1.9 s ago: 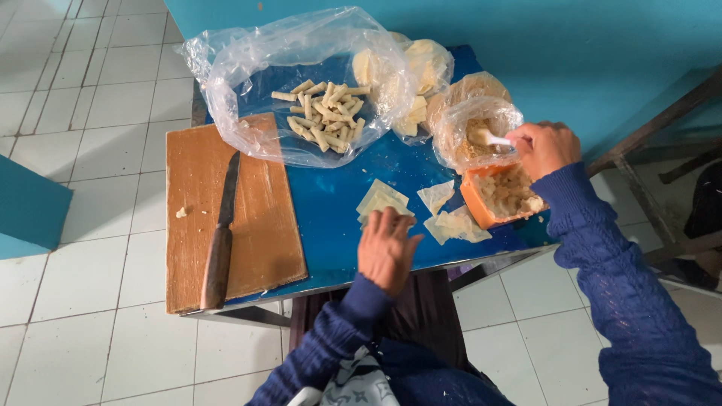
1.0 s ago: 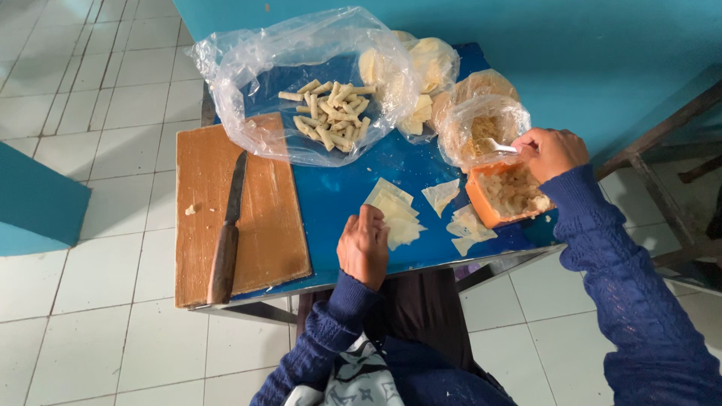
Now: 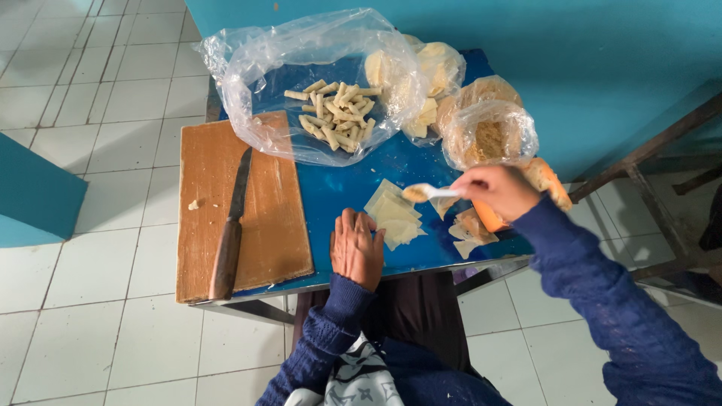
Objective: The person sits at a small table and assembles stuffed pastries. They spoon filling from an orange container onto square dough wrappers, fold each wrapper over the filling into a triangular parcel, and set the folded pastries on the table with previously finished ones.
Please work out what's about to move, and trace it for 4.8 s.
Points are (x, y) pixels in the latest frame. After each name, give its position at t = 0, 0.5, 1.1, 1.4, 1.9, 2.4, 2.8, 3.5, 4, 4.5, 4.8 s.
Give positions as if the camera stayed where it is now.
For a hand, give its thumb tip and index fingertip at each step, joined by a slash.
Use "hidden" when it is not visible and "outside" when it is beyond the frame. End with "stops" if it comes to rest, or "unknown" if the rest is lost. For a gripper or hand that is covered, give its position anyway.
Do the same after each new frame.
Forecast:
white plastic spoon: (432, 192) (410, 224) (517, 140) (510, 149) stops
left hand: (380, 232)/(369, 230) (379, 234)/(373, 222) (377, 233)/(375, 215) (378, 234)/(375, 214) (380, 234)/(376, 213) (383, 234)/(377, 212) (381, 228)/(387, 211) (396, 259)/(392, 223) (389, 225)/(396, 213) (388, 226)/(401, 221) (390, 226)/(402, 222)
right hand: (461, 191)/(454, 188) (437, 224)/(433, 220) (534, 155)/(532, 153) (432, 225)/(431, 217) (424, 221)/(425, 215) (416, 227)/(424, 213) (414, 225)/(412, 221) (418, 228)/(416, 221) (410, 221)/(411, 215) (414, 230)/(414, 225) (470, 225)/(457, 214)

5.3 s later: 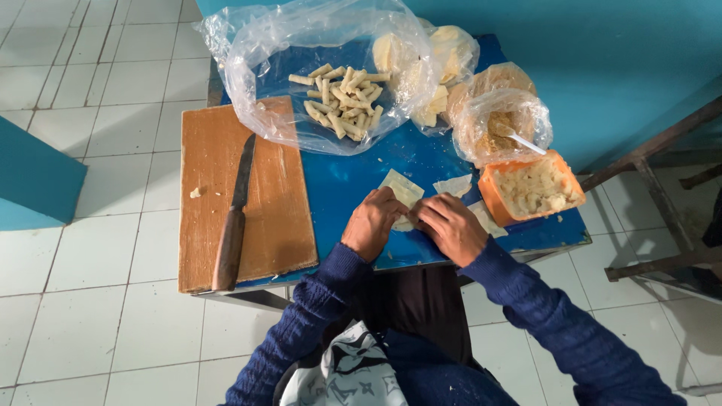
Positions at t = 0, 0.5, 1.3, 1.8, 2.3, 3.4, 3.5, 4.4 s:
pale dough wrapper: (408, 211) (405, 208) (401, 212) (398, 212) (398, 212) (396, 202) (398, 202) (398, 181)
left hand: (396, 217)/(406, 212) (399, 225)/(396, 215) (390, 209)/(393, 207) (394, 221)/(393, 203) (393, 221)/(391, 208) (392, 213)/(394, 193) (392, 207)/(393, 196) (381, 230)/(396, 206)
right hand: (422, 223)/(415, 212) (409, 205)/(413, 204) (403, 218)/(406, 204) (405, 214)/(404, 204) (406, 214)/(405, 204) (405, 203)/(405, 196) (411, 204)/(404, 195) (409, 182)/(400, 162)

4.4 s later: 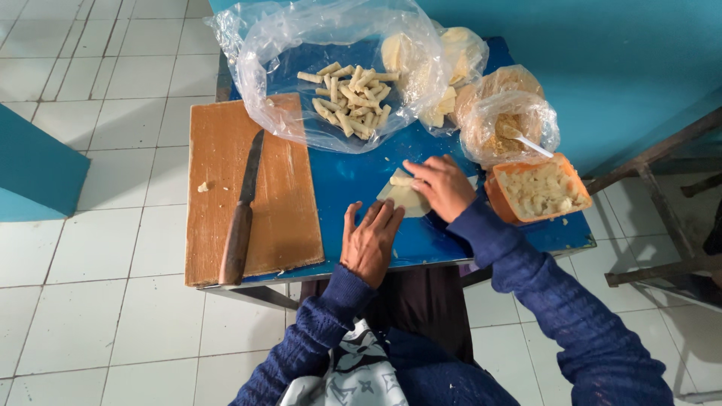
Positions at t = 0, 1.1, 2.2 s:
white plastic spoon: (528, 142) (519, 136) (422, 196)
left hand: (385, 230)/(400, 205) (389, 212)/(372, 201) (383, 207)/(379, 199)
right hand: (414, 182)/(405, 162) (529, 136)/(528, 138) (438, 192)/(436, 191)

